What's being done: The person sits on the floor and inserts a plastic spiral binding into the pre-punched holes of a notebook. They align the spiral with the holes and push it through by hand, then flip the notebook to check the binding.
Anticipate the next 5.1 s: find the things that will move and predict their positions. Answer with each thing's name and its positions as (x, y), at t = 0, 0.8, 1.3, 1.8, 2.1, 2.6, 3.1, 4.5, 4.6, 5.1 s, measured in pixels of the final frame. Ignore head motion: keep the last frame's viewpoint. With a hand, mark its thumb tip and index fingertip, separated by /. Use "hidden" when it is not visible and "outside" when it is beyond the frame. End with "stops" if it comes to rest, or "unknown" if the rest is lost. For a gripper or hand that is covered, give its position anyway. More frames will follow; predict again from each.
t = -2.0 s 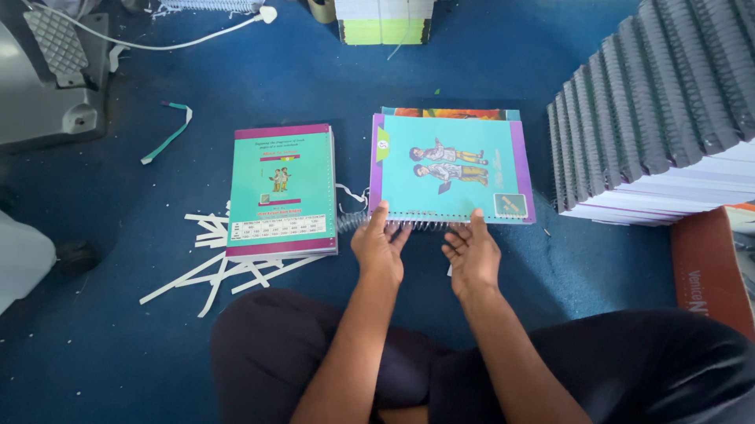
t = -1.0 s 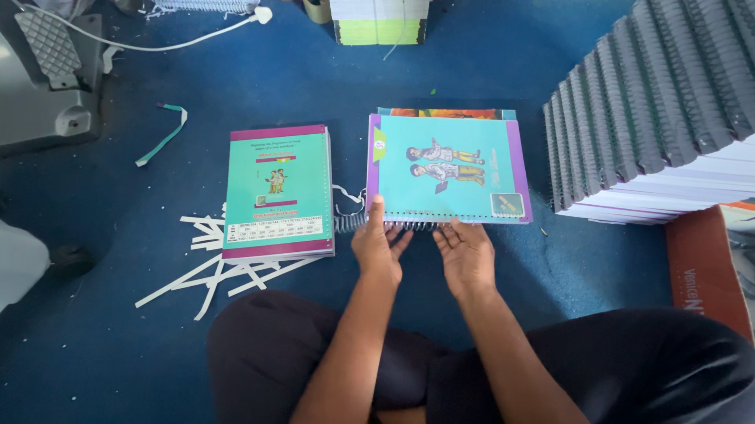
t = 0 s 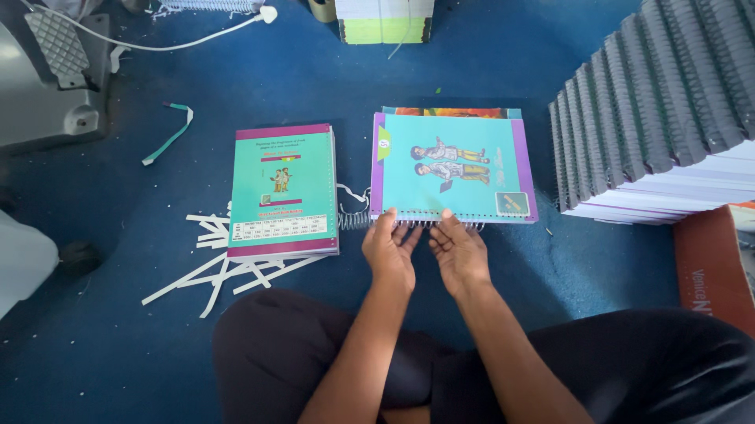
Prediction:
left hand: (390, 211)/(393, 209) (379, 208)/(380, 209) (375, 207)/(365, 214) (378, 207)/(366, 214) (368, 202)/(371, 205) (367, 198)/(372, 211) (397, 207)/(390, 212) (378, 212)/(382, 208) (381, 209)/(384, 209) (390, 206)/(388, 207)
right hand: (446, 213)/(447, 216) (457, 214)/(454, 213) (455, 213)/(454, 213) (455, 211)/(454, 211) (455, 212)/(453, 211) (451, 219)/(453, 219) (481, 217)/(464, 217) (448, 212)/(450, 218) (450, 212)/(450, 221) (458, 211)/(451, 222)

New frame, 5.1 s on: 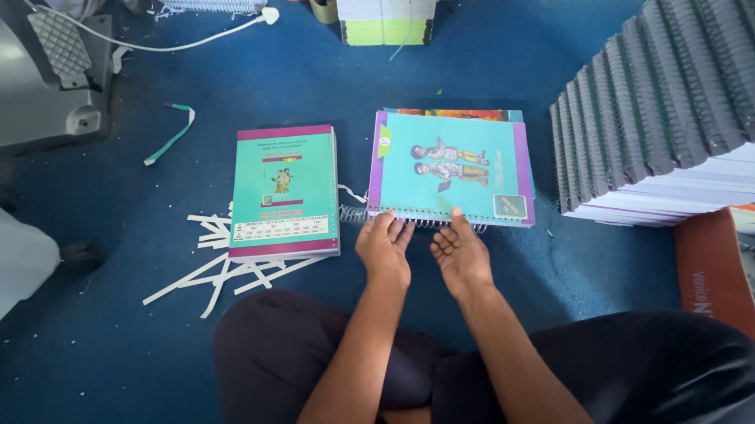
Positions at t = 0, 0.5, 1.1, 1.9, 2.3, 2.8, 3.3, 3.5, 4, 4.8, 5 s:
left hand: (389, 206)/(387, 207) (387, 207)/(387, 207) (388, 209)/(389, 209) (394, 204)/(397, 217) (405, 215)/(398, 211) (386, 213)/(388, 210) (378, 212)/(385, 211) (387, 206)/(390, 212) (387, 204)/(389, 216) (388, 212)/(386, 209) (389, 213)/(386, 209)
right hand: (457, 211)/(449, 222) (468, 209)/(454, 223) (487, 211)/(466, 225) (459, 221)/(458, 214) (465, 212)/(458, 215) (453, 213)/(450, 218) (458, 214)/(457, 218) (463, 214)/(456, 217) (471, 213)/(457, 221) (494, 213)/(477, 219) (498, 212)/(478, 220)

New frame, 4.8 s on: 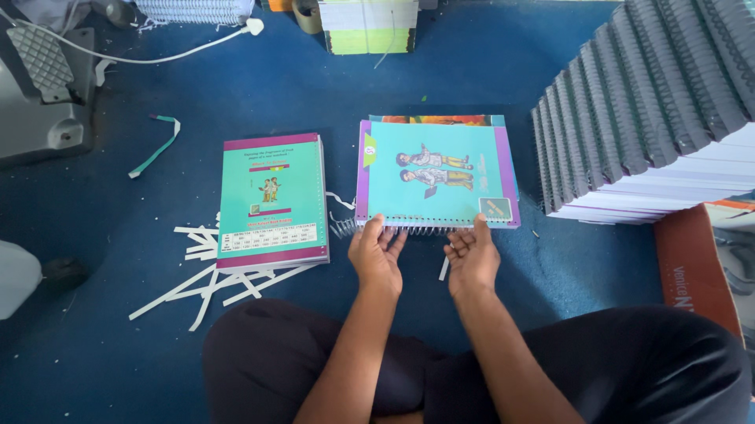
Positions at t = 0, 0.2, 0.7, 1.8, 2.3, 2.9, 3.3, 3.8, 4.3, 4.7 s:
left hand: (380, 219)/(377, 216) (380, 219)/(377, 216) (376, 211)/(380, 226) (386, 212)/(389, 219) (387, 212)/(390, 224) (382, 209)/(382, 224) (396, 215)/(390, 219) (387, 215)/(386, 213) (392, 220)/(388, 215) (388, 217)/(387, 219)
right hand: (483, 216)/(467, 223) (487, 216)/(468, 225) (482, 217)/(465, 219) (444, 226)/(448, 219) (445, 227)/(446, 220) (444, 225)/(435, 225) (461, 219)/(447, 222) (491, 216)/(471, 224) (495, 216)/(473, 221) (489, 212)/(471, 224)

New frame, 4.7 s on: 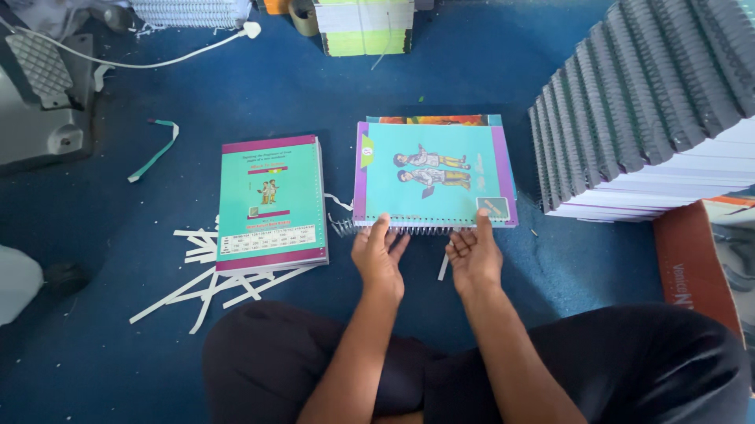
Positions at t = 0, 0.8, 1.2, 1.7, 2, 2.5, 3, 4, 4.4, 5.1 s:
left hand: (383, 217)/(383, 220) (388, 215)/(384, 225) (398, 220)/(388, 216) (377, 217)/(384, 216) (375, 206)/(381, 221) (369, 208)/(374, 221) (369, 218)/(342, 224) (388, 211)/(379, 215) (391, 218)/(380, 214) (384, 214)/(378, 220)
right hand: (484, 212)/(466, 224) (448, 221)/(445, 219) (447, 215)/(440, 224) (432, 221)/(435, 221) (427, 223)/(429, 216) (447, 227)/(444, 220) (459, 223)/(452, 221) (501, 223)/(475, 223) (492, 213)/(470, 223) (484, 217)/(468, 217)

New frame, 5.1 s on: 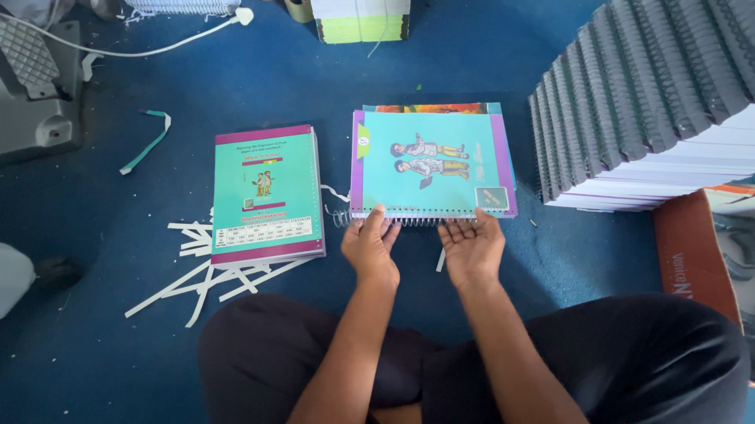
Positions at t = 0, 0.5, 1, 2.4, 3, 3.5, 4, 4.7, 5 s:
left hand: (379, 207)/(374, 213) (375, 211)/(361, 211) (389, 211)/(373, 209) (376, 206)/(377, 211) (366, 206)/(364, 208) (369, 204)/(360, 209) (383, 205)/(364, 209) (374, 208)/(375, 208) (362, 204)/(372, 212)
right hand: (482, 209)/(466, 208) (477, 204)/(463, 218) (457, 205)/(449, 217) (489, 207)/(464, 214) (496, 203)/(479, 214) (463, 208)/(463, 214) (438, 212)/(444, 212) (447, 206)/(440, 212) (452, 210)/(446, 211)

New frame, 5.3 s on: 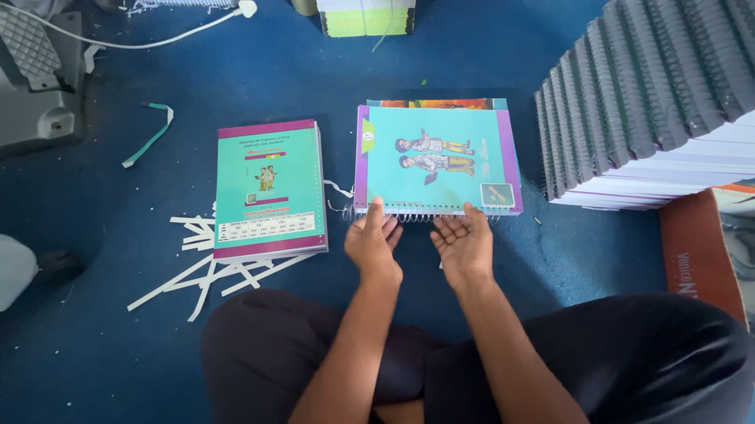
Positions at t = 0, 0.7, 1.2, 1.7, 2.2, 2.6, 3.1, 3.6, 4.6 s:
left hand: (375, 200)/(379, 212) (368, 201)/(371, 216) (369, 197)/(372, 213) (377, 202)/(378, 201) (371, 201)/(376, 203) (362, 206)/(367, 202) (366, 195)/(372, 207) (400, 207)/(394, 201) (367, 202)/(376, 202)
right hand: (469, 204)/(455, 212) (475, 204)/(459, 205) (501, 211)/(481, 210) (498, 205)/(476, 209) (505, 206)/(480, 213) (512, 208)/(491, 211) (509, 204)/(485, 211) (489, 197)/(470, 204) (456, 203)/(453, 209)

